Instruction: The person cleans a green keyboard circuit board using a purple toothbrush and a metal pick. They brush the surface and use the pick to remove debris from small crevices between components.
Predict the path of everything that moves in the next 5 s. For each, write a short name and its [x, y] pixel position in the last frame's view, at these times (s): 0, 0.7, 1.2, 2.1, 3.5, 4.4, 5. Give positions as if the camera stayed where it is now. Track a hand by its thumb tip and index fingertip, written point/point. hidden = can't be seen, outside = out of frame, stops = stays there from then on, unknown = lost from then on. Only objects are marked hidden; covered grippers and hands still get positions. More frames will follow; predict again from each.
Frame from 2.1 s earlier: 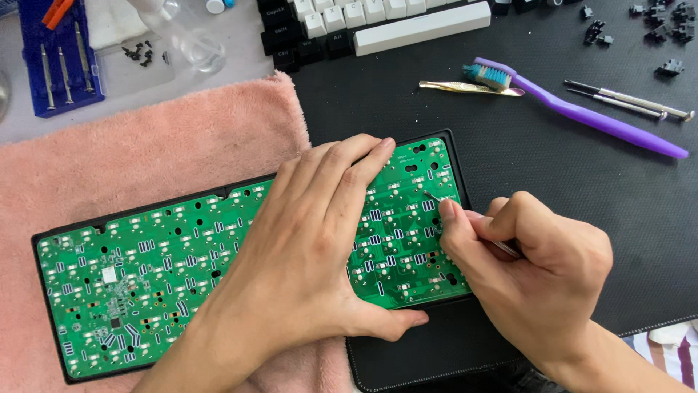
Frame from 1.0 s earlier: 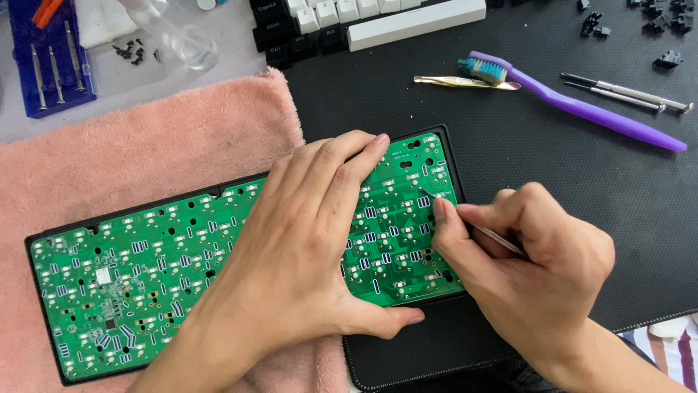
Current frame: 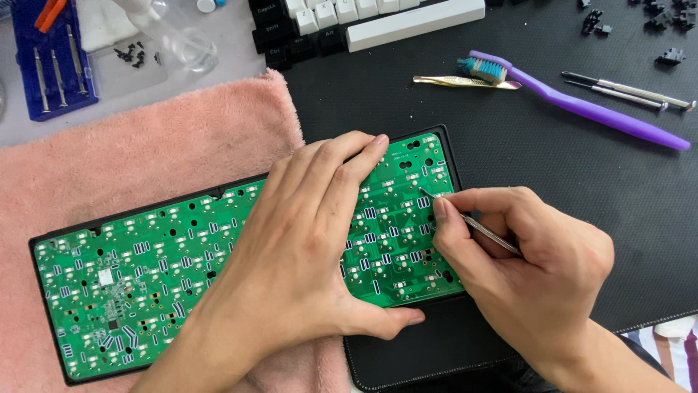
small metal screwdriver pick: [476, 225] [474, 227] [474, 229] [477, 231] [480, 231] [476, 230] [513, 203]
right hand: [443, 201]/[455, 205] [443, 200]/[455, 209] [441, 204]/[453, 212] [446, 203]/[457, 217] [448, 203]/[464, 223] [446, 205]/[463, 225] [490, 179]/[498, 187]

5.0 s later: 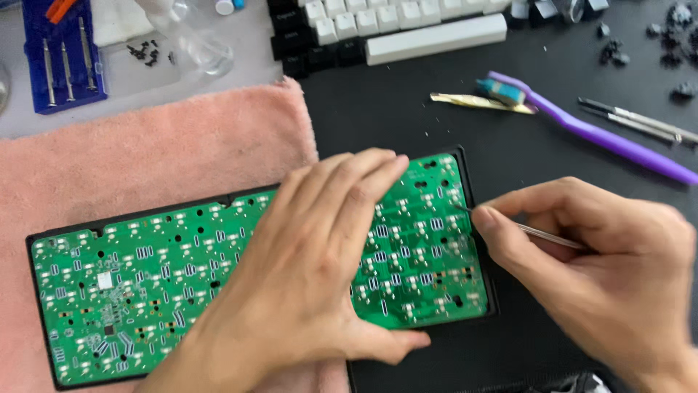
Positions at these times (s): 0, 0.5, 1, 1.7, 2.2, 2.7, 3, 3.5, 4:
small metal screwdriver pick: [526, 229] hidden hidden [513, 210] stops
left hand: [421, 341]/[402, 159] [415, 337]/[421, 185] [411, 345]/[419, 199] [413, 345]/[418, 200] [413, 346]/[417, 200] [414, 343]/[413, 202] [414, 345]/[390, 178] [416, 347]/[388, 184] [414, 345]/[391, 185]

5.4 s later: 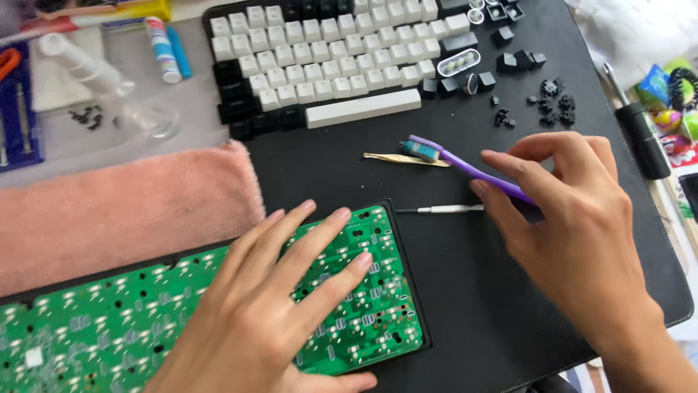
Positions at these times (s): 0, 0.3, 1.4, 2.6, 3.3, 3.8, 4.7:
small metal screwdriver pick: [445, 210] [445, 210] [445, 210] [455, 189] [480, 214] [475, 240] [411, 237]
purple toothbrush: [491, 180] [499, 161] [460, 191] [463, 174] stops
left hand: [381, 380]/[367, 258] [366, 386]/[343, 267] [366, 390]/[322, 241] [369, 380]/[368, 259] [372, 383]/[343, 243] outside/[317, 227] outside/[311, 260]
right hand: [479, 182]/[482, 158] [490, 177]/[496, 165] [452, 221]/[452, 212] [456, 192]/[459, 190] [446, 224]/[456, 218] [437, 247]/[445, 232] [385, 237]/[413, 237]

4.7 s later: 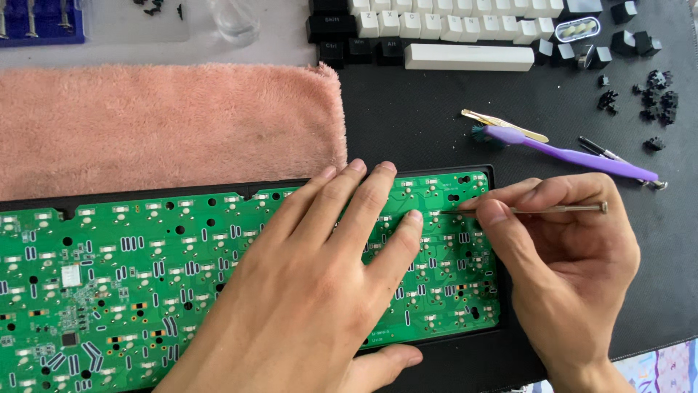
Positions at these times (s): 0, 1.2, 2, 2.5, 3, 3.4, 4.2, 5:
right hand: [489, 206]/[531, 211] [481, 207]/[522, 219] [482, 207]/[521, 217] [485, 205]/[524, 217] [485, 207]/[533, 218] [473, 210]/[522, 224] [469, 204]/[508, 221] [464, 212]/[507, 228]

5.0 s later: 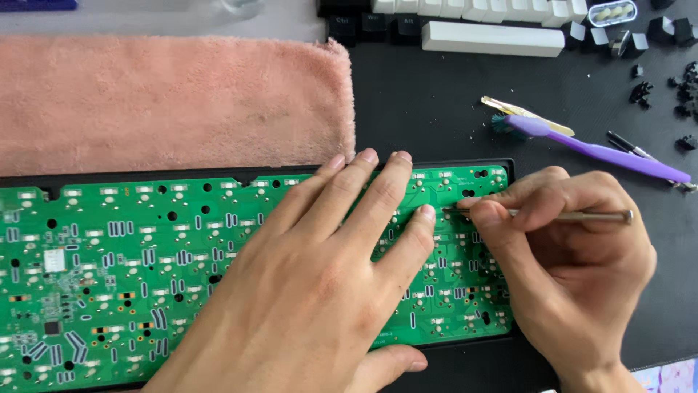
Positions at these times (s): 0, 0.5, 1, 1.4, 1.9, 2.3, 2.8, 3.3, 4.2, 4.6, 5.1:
small metal screwdriver pick: [541, 215] [548, 214] [542, 214] [541, 214] [544, 217] [599, 209] [645, 189] [567, 221] [557, 209] stops
purple toothbrush: [591, 150] [591, 150] [591, 150] [591, 150] [591, 150] [591, 150] [591, 150] [591, 150] [602, 137] [573, 162] [578, 157]
left hand: [412, 372]/[425, 214] [411, 373]/[424, 216] [411, 373]/[425, 214] [415, 373]/[427, 214] [414, 373]/[426, 215] [414, 372]/[428, 215] [416, 371]/[445, 223] [428, 365]/[468, 230] [422, 364]/[461, 239] [429, 364]/[424, 231] [429, 359]/[480, 228]
right hand: [481, 209]/[529, 227] [493, 204]/[541, 226] [488, 204]/[536, 225] [483, 201]/[527, 225] [488, 200]/[531, 233] [527, 197]/[578, 225] [622, 162]/[655, 177] [547, 207]/[555, 198] [614, 164]/[626, 158] [600, 189]/[581, 183] [596, 175]/[605, 159]

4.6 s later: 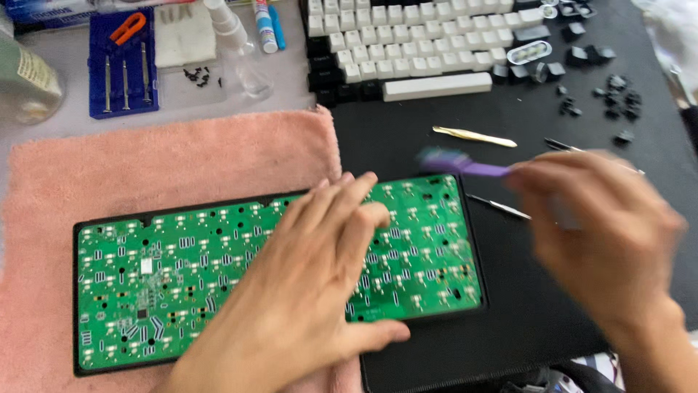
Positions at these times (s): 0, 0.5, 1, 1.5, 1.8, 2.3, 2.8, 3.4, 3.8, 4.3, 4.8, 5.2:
small metal screwdriver pick: [510, 211] [510, 211] [545, 204] [564, 235] [513, 251] [464, 236] [464, 237] [461, 241] [462, 240] [461, 240] [462, 237] [465, 235]
purple toothbrush: [507, 172] [519, 169] [526, 171] stops
left hand: [406, 337]/[381, 230] [403, 331]/[418, 222] [406, 334]/[399, 216] [405, 332]/[408, 217] [405, 334]/[396, 212] [402, 333]/[395, 197] [404, 337]/[391, 188] [405, 338]/[388, 177] [404, 336]/[385, 184] [405, 337]/[378, 175] [401, 338]/[395, 195] [400, 338]/[403, 200]
right hand: [513, 188]/[497, 186] [522, 179]/[524, 167] [554, 216]/[560, 211] [521, 234]/[528, 227] [476, 240]/[474, 231] [435, 228]/[434, 228] [437, 225]/[440, 230] [433, 220]/[439, 228] [433, 218]/[441, 228] [430, 220]/[437, 228] [436, 221]/[446, 222] [441, 220]/[447, 219]

